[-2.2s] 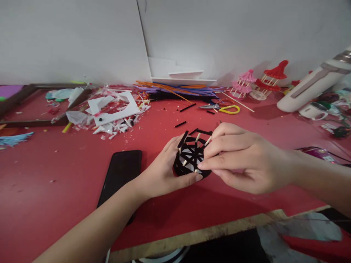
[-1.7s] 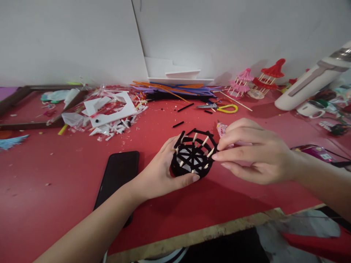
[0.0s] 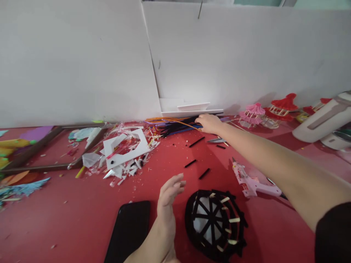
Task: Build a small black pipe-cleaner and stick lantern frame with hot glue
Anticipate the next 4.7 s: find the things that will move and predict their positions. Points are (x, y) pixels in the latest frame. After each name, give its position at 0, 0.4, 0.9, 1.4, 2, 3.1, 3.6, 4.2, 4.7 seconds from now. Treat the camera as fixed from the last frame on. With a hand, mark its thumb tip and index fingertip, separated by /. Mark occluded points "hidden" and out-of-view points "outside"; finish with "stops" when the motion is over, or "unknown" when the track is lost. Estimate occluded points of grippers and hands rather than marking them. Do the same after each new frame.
long translucent glue stick: hidden hidden hidden (195, 109) (221, 111) (151, 108) (163, 125) (304, 86) (285, 175)
left hand: (173, 191)/(183, 176) (175, 194)/(185, 175) (178, 193)/(185, 175) (181, 209)/(177, 181) (175, 140)/(175, 139) (131, 140)/(137, 144) (160, 128)/(163, 133) (146, 152)/(143, 148) (158, 161)/(157, 146)
right hand: (197, 128)/(196, 123) (195, 124)/(195, 119) (192, 127)/(191, 122) (211, 105)/(206, 105) (182, 134)/(179, 136) (155, 116)/(158, 121) (176, 89)/(175, 105) (317, 29)/(303, 59) (287, 190)/(271, 187)

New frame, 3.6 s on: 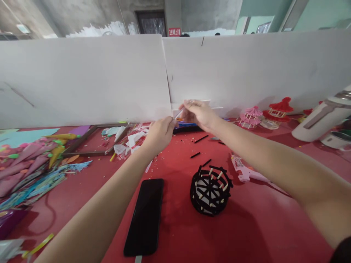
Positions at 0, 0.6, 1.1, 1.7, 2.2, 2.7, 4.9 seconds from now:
pink hot glue gun: (242, 171) (242, 171) (242, 171) (242, 171) (245, 170) (313, 159) (242, 157)
long translucent glue stick: (174, 121) (276, 91) (261, 154) (329, 161) (278, 191) outside hidden
left hand: (173, 122)/(174, 127) (160, 143)/(158, 140) (170, 148)/(169, 137) (169, 155)/(169, 146) (166, 159)/(168, 152) (290, 224)/(267, 197) (249, 178)/(251, 178)
right hand: (184, 95)/(183, 106) (276, 55)/(273, 73) (262, 163)/(252, 164) (316, 142)/(294, 154) (256, 177)/(260, 176) (299, 180)/(298, 174) unknown

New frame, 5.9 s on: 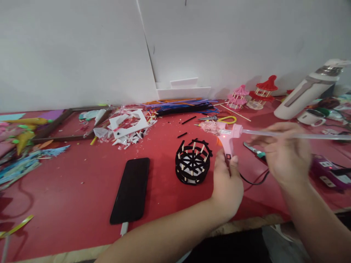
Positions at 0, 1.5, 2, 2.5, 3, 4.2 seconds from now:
black pipe-cleaner and stick lantern frame: (193, 161) (188, 150) (190, 160) (189, 157) (175, 149) (177, 150)
pink hot glue gun: (225, 135) (236, 132) (231, 135) (246, 138) (225, 165) (228, 170)
long translucent glue stick: (293, 135) (282, 161) (278, 166) (283, 169) (255, 174) (259, 182)
left hand: (233, 156)/(233, 151) (196, 165)/(170, 140) (196, 186)/(165, 155) (191, 175)/(180, 137) (184, 162)/(167, 138) (187, 163)/(174, 144)
right hand: (281, 134)/(271, 132) (225, 144)/(229, 149) (221, 149)/(220, 148) (229, 151)/(227, 145) (225, 169)/(219, 162) (229, 170)/(226, 169)

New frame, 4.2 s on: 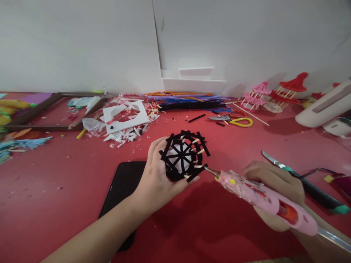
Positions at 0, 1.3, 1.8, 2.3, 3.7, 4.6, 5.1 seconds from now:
black pipe-cleaner and stick lantern frame: (184, 156) (187, 162) (187, 162) (185, 162) (189, 167) (198, 180) (198, 180)
pink hot glue gun: (262, 199) hidden hidden (251, 158) (239, 136) stops
long translucent glue stick: (335, 240) hidden hidden (322, 196) (255, 211) stops
short black pipe-cleaner piece: hidden hidden hidden hidden (215, 128) (218, 145) (222, 146)
left hand: (196, 174)/(180, 147) (195, 180)/(183, 143) (195, 179)/(183, 143) (194, 179)/(182, 144) (196, 206)/(173, 142) (167, 183)/(167, 149) (206, 136)/(206, 143)

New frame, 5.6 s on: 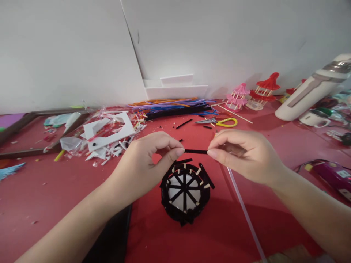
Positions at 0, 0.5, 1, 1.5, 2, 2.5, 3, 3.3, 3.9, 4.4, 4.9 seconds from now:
short black pipe-cleaner piece: (196, 151) (197, 154) (197, 157) (197, 159) (196, 160) stops
left hand: (182, 149)/(180, 155) (186, 152)/(181, 157) (184, 153)/(184, 157) (185, 154)/(185, 159) (182, 150)/(181, 151) (182, 153)/(181, 155) (185, 156)/(183, 156) (184, 157)/(182, 156) (185, 156)/(184, 157) stops
right hand: (208, 153)/(210, 155) (209, 157)/(213, 161) (209, 161)/(209, 161) (212, 162)/(211, 167) (214, 166)/(212, 171) (214, 169)/(208, 170) (215, 169)/(209, 173) (214, 169)/(209, 173) (214, 170)/(209, 171) (213, 170)/(207, 171) (213, 168)/(207, 169)

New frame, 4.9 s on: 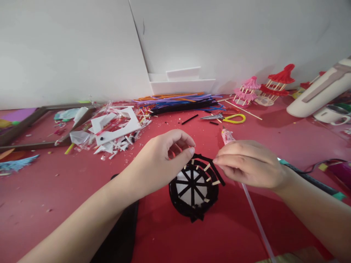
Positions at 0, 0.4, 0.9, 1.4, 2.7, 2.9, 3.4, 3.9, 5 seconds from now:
black pipe-cleaner and stick lantern frame: (194, 187) (194, 187) (194, 187) (194, 187) (194, 187) (196, 191) (189, 210) (200, 233) (202, 231)
pink hot glue gun: (228, 137) (228, 137) (228, 137) (228, 137) (228, 137) (228, 137) (240, 144) (258, 156) hidden
long translucent glue stick: (253, 210) (253, 210) (253, 210) (253, 210) (253, 210) (253, 210) (264, 213) (322, 146) (331, 144)
short black pipe-cleaner piece: (203, 158) (202, 159) (203, 159) (203, 159) (203, 159) (204, 162) (199, 177) (192, 193) (193, 195)
left hand: (195, 150)/(192, 152) (192, 150)/(191, 149) (183, 150)/(194, 150) (186, 160)/(200, 153) outside/(176, 148) (199, 229)/(181, 154) (208, 247)/(163, 180) outside/(165, 194) outside/(175, 190)
right hand: (221, 164)/(215, 165) (221, 164)/(214, 166) (229, 170)/(215, 163) (230, 171)/(213, 167) (245, 143)/(241, 133) (251, 155)/(240, 135) (241, 147)/(239, 142) (241, 152)/(233, 146) (252, 163)/(247, 161)

